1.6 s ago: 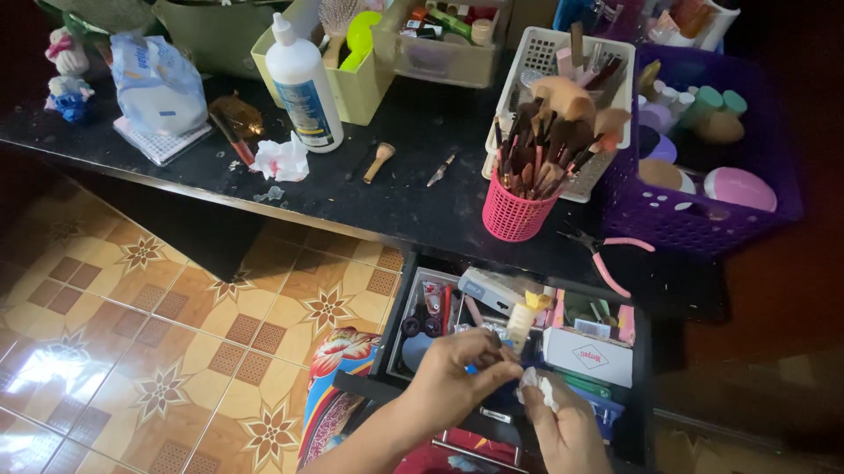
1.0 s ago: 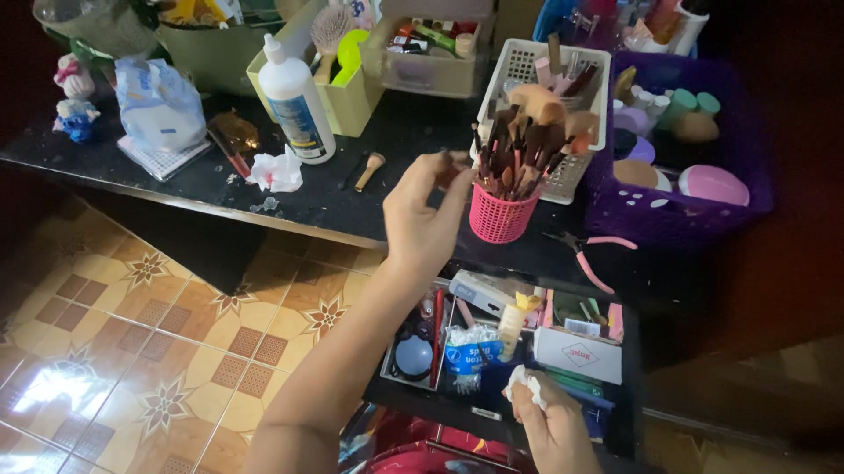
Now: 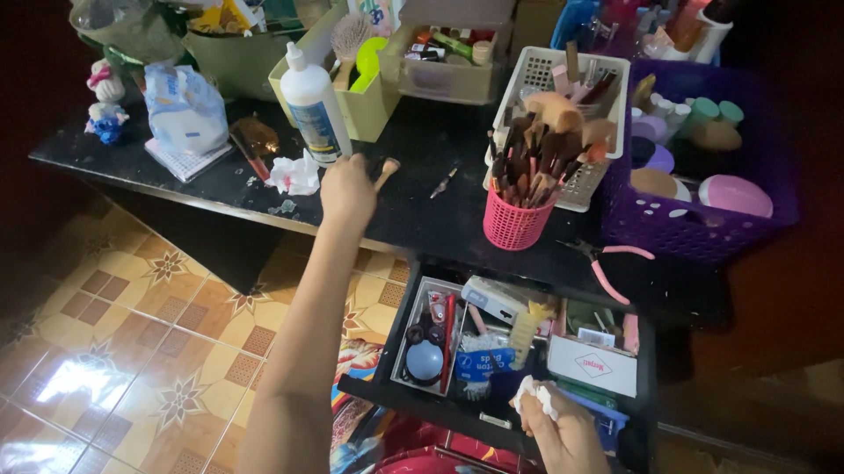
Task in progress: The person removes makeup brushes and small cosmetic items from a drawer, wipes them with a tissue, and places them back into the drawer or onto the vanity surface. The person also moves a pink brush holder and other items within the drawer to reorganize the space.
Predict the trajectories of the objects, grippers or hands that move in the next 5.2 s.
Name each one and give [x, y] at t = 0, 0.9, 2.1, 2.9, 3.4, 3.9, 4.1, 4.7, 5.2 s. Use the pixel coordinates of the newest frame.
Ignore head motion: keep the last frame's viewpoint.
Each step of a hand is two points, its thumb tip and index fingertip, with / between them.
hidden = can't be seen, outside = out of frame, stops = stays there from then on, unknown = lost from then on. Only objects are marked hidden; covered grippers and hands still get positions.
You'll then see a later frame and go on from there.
crumpled white tissue: [534, 395] [568, 391] [560, 392] [555, 391] [554, 391] [555, 393] [555, 391] [512, 417] [513, 418]
thin black makeup brush: [426, 228] [582, 357] [510, 173] hidden hidden hidden hidden hidden hidden
small silver makeup brush: [443, 183] [443, 183] hidden [446, 174] [474, 160] [497, 184] hidden hidden hidden
left hand: [390, 162]/[361, 178] [545, 391]/[542, 382] [507, 185]/[515, 174] [430, 188]/[431, 173] [472, 194]/[469, 164] [502, 198]/[502, 183] [508, 186]/[504, 186] [397, 175]/[393, 164] [382, 184]/[387, 155]
right hand: [526, 395]/[526, 424] [556, 385]/[536, 375] [553, 388]/[538, 413] [548, 385]/[532, 412] [546, 386]/[533, 415] [548, 387]/[534, 417] [546, 388]/[534, 414] [501, 415]/[503, 420] [501, 417]/[501, 416]

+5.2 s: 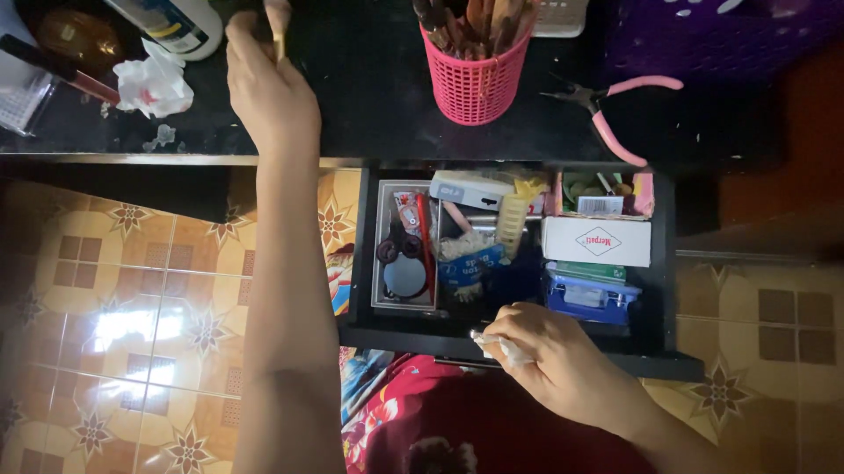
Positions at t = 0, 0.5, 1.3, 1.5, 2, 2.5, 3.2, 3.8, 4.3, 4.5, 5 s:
crumpled white tissue: [504, 348] [503, 349] [504, 342] [504, 340] [503, 337] [507, 353] [625, 311] [626, 297] [754, 306] [767, 310] [737, 296]
short gold-handled blush brush: [278, 26] [329, 33] outside [569, 2] outside hidden hidden hidden hidden hidden hidden
blue cotton buds packet: [471, 266] [471, 266] [471, 266] [471, 266] [471, 266] [471, 266] [471, 266] [490, 265] [484, 256] [481, 252] [476, 244]
left hand: [272, 71]/[257, 19] [347, 53]/outside outside [561, 15]/outside [493, 0]/outside [509, 29]/[493, 31] [505, 200]/[506, 185] [465, 253]/[481, 254] [494, 268]/[499, 251] [483, 273]/[500, 275] [503, 297]/[518, 280]
right hand: [490, 350]/[490, 346] [486, 353]/[484, 351] [488, 337]/[499, 356] [485, 346]/[489, 346] [485, 340]/[489, 341] [496, 350]/[491, 357] [609, 299]/[590, 326] [607, 285]/[589, 305] [761, 301]/[724, 299] [772, 298]/[737, 298] [724, 284]/[710, 298]

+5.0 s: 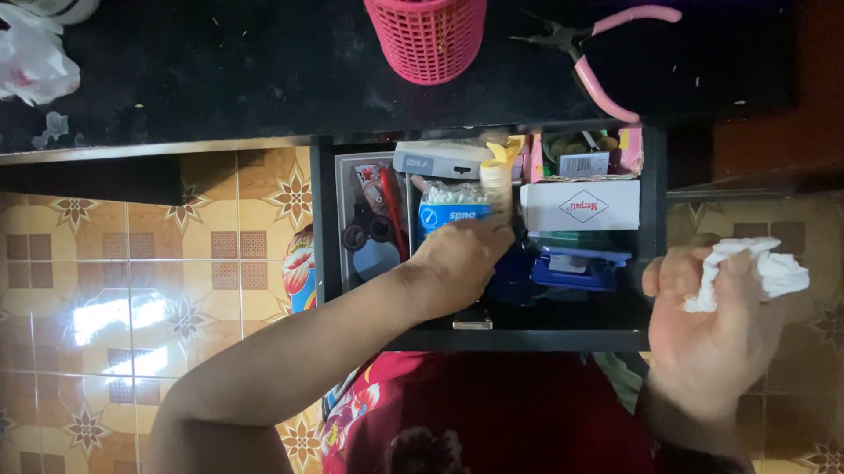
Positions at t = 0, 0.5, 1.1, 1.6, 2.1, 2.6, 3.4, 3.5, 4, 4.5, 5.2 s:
crumpled white tissue: [749, 270] [741, 268] [726, 270] [721, 269] [720, 269] [721, 270] [614, 231] [614, 215] [596, 218] [600, 224] [604, 225]
blue cotton buds packet: [454, 215] [432, 196] [444, 225] stops
round dark blue and green compact: [514, 270] hidden hidden hidden [519, 264] [518, 218] [489, 183] [489, 185] [502, 184] [573, 162] hidden
left hand: [487, 272]/[501, 252] [464, 252]/[486, 259] [510, 304]/[498, 293] [529, 309]/[493, 296] [506, 293]/[491, 280] [505, 227]/[504, 217] [481, 190]/[478, 181] [481, 191]/[478, 184] [500, 189]/[489, 185] [585, 140]/[571, 143] [614, 198]/[601, 173]
right hand: [735, 258]/[716, 271] [724, 256]/[692, 256] [706, 257]/[680, 259] [701, 261]/[677, 276] [700, 260]/[672, 270] [701, 261]/[680, 271] [630, 243]/[601, 204] [621, 223]/[609, 178] [611, 234]/[601, 219] [616, 238]/[610, 228] [613, 241]/[605, 218]

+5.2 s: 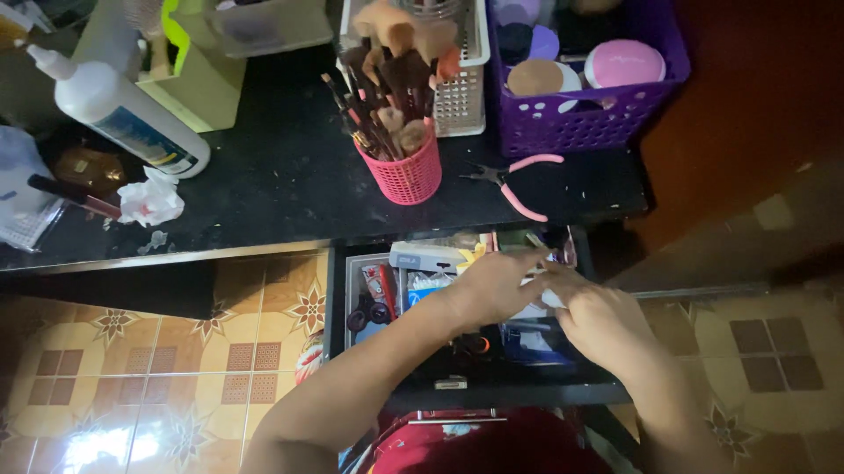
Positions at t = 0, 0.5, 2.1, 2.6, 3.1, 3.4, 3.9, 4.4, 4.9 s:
crumpled white tissue: [550, 298] [557, 300] hidden hidden hidden [553, 344] [550, 342] [543, 344] [540, 343]
pink mesh holder with brushes: [404, 166] [404, 166] outside [442, 37] [424, 68] stops
blue cotton buds packet: [426, 292] [426, 292] [426, 292] [426, 292] [426, 292] [426, 292] [426, 292] [426, 292] [449, 305]
left hand: [553, 276]/[546, 262] [377, 179]/[343, 163] outside [458, 46]/[403, 21] [431, 88]/[385, 20] [304, 188]/[282, 156] [365, 300]/[377, 287] [387, 305]/[401, 296] [422, 321]/[433, 327]
right hand: [557, 309]/[552, 293] [561, 310]/[540, 280] unknown

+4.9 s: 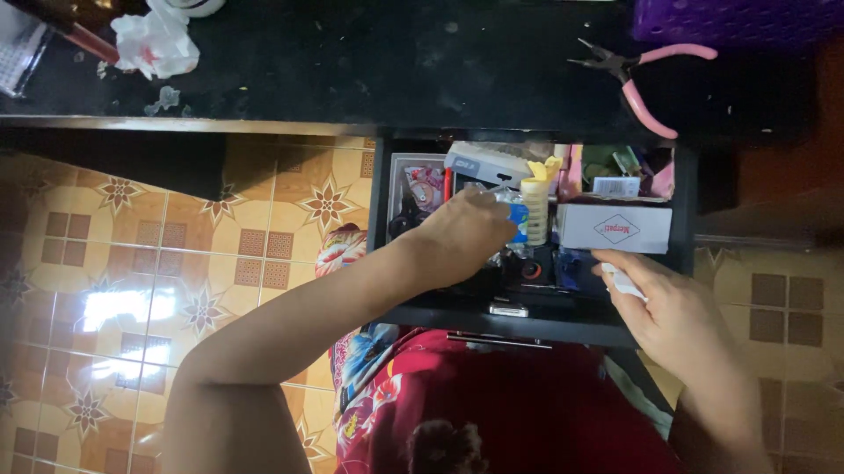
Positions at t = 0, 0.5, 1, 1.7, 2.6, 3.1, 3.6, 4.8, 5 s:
crumpled white tissue: [622, 282] [634, 279] [706, 252] [625, 204] [643, 256] [679, 256] [663, 265] [585, 280] [593, 283]
black and orange scissors: [524, 267] [553, 251] [672, 215] [602, 174] [610, 175] stops
thin pink makeup brush: hidden hidden hidden hidden hidden [557, 276] [642, 254] outside hidden
left hand: [479, 237]/[491, 245] [526, 238]/[522, 231] [523, 226]/[537, 198] [492, 212]/[505, 209] [530, 289]/[519, 293] [517, 268]/[509, 269] [594, 279]/[597, 274] outside outside
right hand: [609, 287]/[596, 256] [609, 287]/[602, 257] [675, 234]/[687, 233] [643, 213]/[627, 167] [621, 253]/[622, 243] [659, 244]/[641, 240] [637, 255]/[616, 255] [566, 292]/[553, 255] [568, 282]/[560, 262]

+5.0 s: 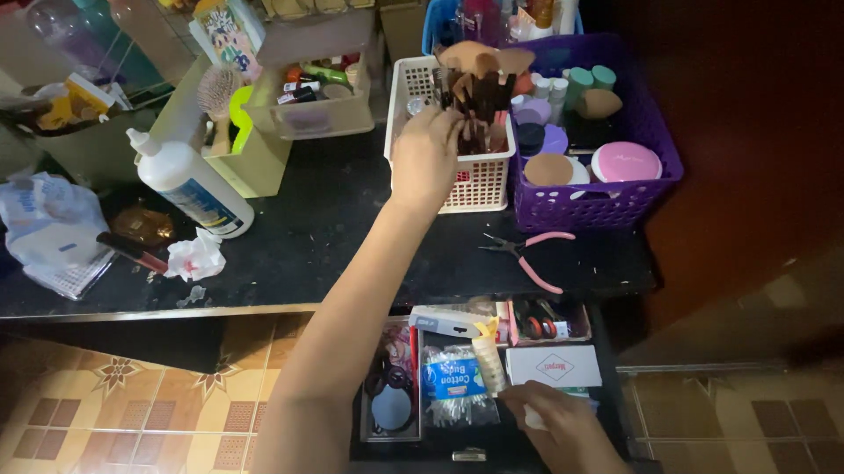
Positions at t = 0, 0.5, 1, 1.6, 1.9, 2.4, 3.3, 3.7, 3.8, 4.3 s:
crumpled white tissue: [534, 417] [656, 424] [654, 416] [650, 417] stops
thin brown cosmetic pencil: hidden hidden hidden [550, 425] [550, 425] [549, 422] [551, 430] [533, 428] [525, 412] [451, 226]
left hand: [456, 123]/[458, 116] [513, 292]/[520, 293] [487, 439]/[514, 452] [511, 436]/[547, 420] [517, 445]/[554, 420] [512, 432]/[541, 416] [513, 444]/[538, 442] [508, 414]/[504, 414] [499, 399]/[490, 395] [437, 231]/[439, 225]
right hand: [514, 419]/[503, 400] [627, 404]/[609, 394] [627, 387]/[614, 389] [622, 390]/[610, 389] [622, 390]/[610, 390] [620, 390]/[607, 390] [616, 387]/[602, 387] [617, 387]/[604, 386] [623, 393]/[606, 390] [624, 389]/[605, 386]

